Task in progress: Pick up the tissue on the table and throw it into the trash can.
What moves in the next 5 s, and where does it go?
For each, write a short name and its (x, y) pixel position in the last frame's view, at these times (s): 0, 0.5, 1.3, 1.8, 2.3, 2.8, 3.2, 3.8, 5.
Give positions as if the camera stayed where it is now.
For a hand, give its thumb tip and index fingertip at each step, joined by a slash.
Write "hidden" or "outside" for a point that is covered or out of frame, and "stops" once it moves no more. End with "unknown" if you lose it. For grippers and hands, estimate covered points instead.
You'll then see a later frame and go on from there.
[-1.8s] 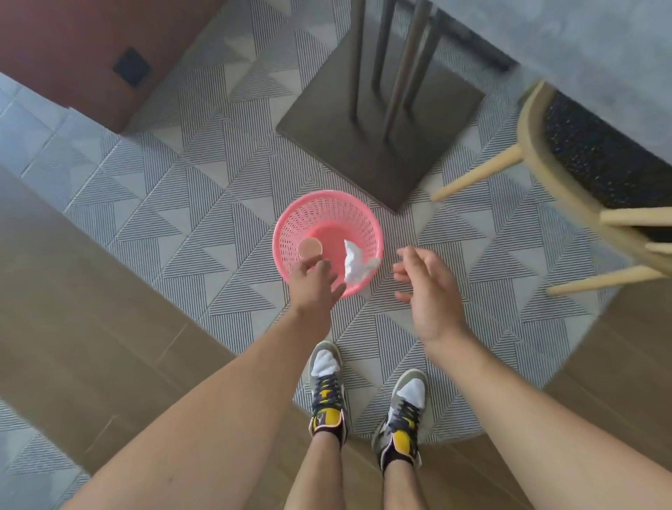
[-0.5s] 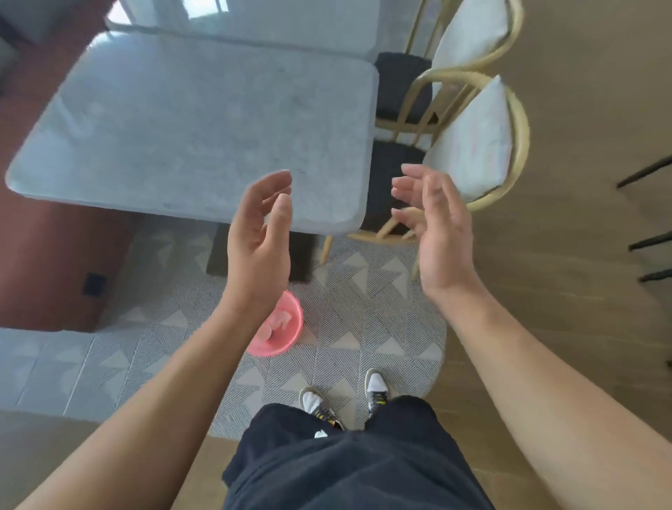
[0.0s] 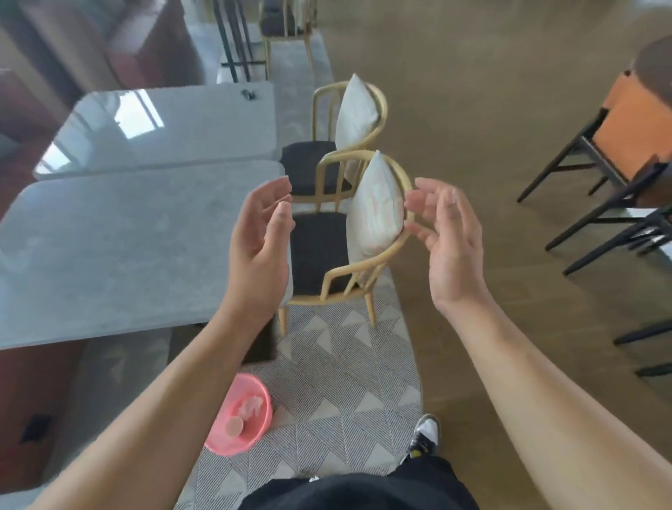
left hand: (281, 206)/(289, 189) (469, 95)/(482, 76) (498, 16)/(498, 9) outside outside outside outside outside outside
right hand: (446, 190)/(415, 182) (645, 81)/(605, 78) (584, 6)/(558, 15) outside outside outside outside outside outside

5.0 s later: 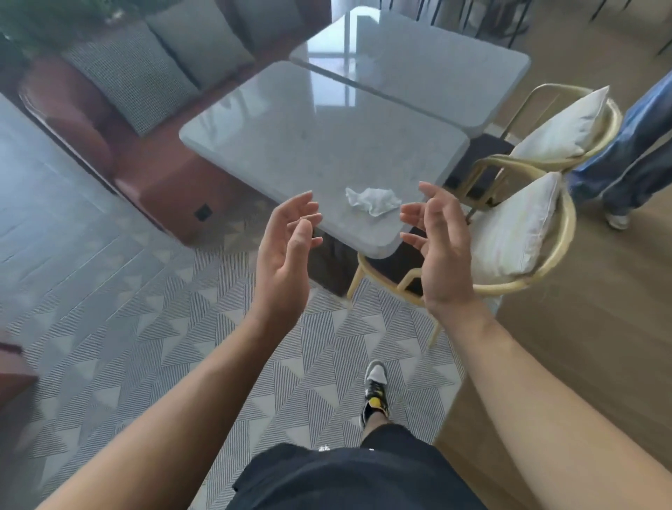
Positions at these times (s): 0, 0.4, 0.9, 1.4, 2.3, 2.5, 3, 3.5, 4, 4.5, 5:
large crumpled white tissue: (373, 200) (373, 200) (368, 199) (361, 210) (223, 286) (155, 349) outside hidden hidden hidden hidden
left hand: (302, 217)/(310, 194) (355, 156)/(350, 144) (353, 161)/(348, 150) (330, 182)/(325, 174) (228, 290)/(186, 261) (199, 361)/(110, 346) outside unknown
right hand: (433, 200)/(416, 188) (437, 143)/(429, 140) (377, 195)/(382, 183) (372, 215)/(364, 205) (232, 283)/(223, 281) (156, 361)/(144, 361) outside unknown

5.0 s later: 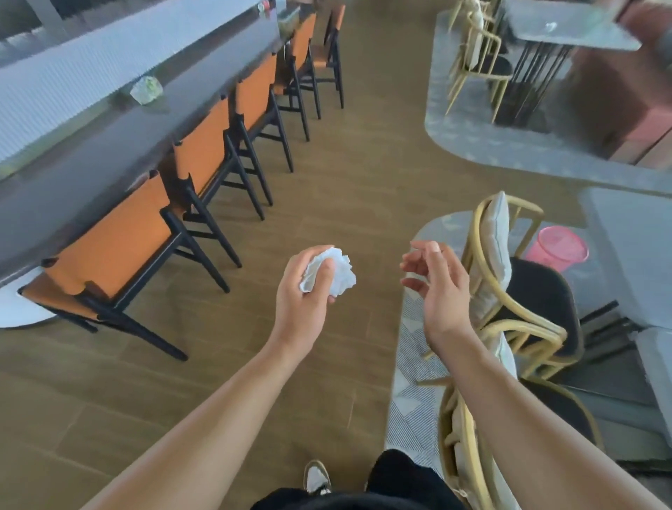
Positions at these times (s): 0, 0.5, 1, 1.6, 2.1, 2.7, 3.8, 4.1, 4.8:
large crumpled white tissue: (329, 272) (353, 167) (386, 103) (402, 52) (473, 63) (573, 76) (607, 157) (576, 198) (558, 239)
left hand: (327, 258)/(335, 248) (356, 146)/(362, 143) (389, 80)/(394, 81) (403, 30)/(409, 33) (480, 42)/(484, 50) (583, 57)/(589, 62) (621, 142)/(625, 147) (590, 185)/(591, 190) (567, 226)/(564, 229)
right hand: (429, 247)/(408, 250) (429, 141)/(414, 145) (443, 77)/(433, 82) (446, 39)/(440, 43) (518, 57)/(513, 58) (618, 67)/(613, 73) (641, 153)/(639, 157) (607, 191)/(604, 197) (584, 220)/(582, 225)

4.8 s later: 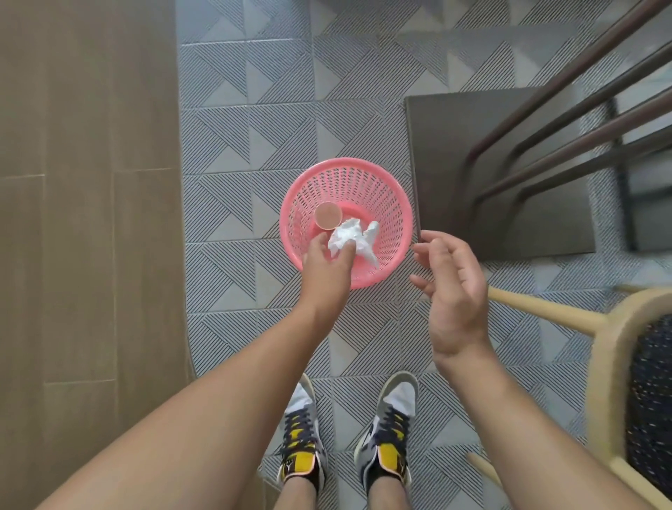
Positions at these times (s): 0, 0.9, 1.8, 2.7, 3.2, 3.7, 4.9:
large crumpled white tissue: (355, 240) (344, 256) (344, 256) hidden hidden hidden hidden

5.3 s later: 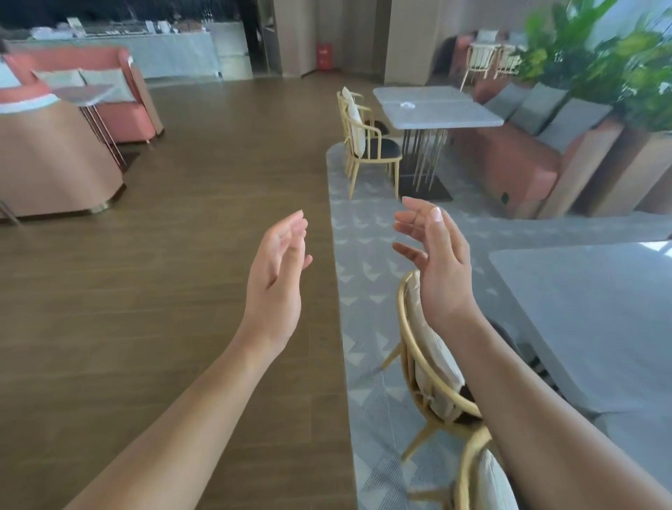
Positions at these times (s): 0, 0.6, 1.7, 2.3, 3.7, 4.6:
left hand: (294, 236)/(302, 213) (307, 114)/(313, 109) (374, 66)/(376, 66) (381, 54)/(383, 55) (418, 67)/(417, 65) (414, 107)/(410, 106)
right hand: (433, 207)/(401, 200) (375, 106)/(363, 106) (411, 67)/(404, 68) (410, 54)/(406, 56) (440, 59)/(436, 61) (427, 79)/(427, 83)

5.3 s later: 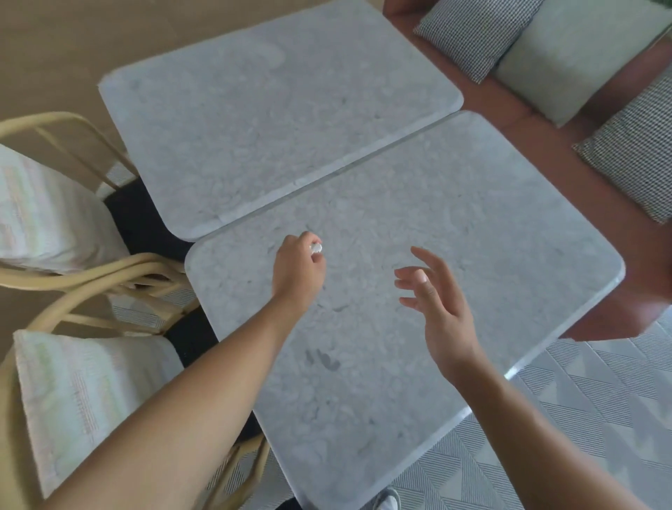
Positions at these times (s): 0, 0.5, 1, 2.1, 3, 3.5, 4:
small crumpled white tissue: (314, 249) (346, 332) hidden hidden hidden hidden hidden
left hand: (312, 255)/(316, 246) (350, 334)/(371, 321) unknown
right hand: (416, 273)/(407, 251) (491, 335)/(469, 292) unknown

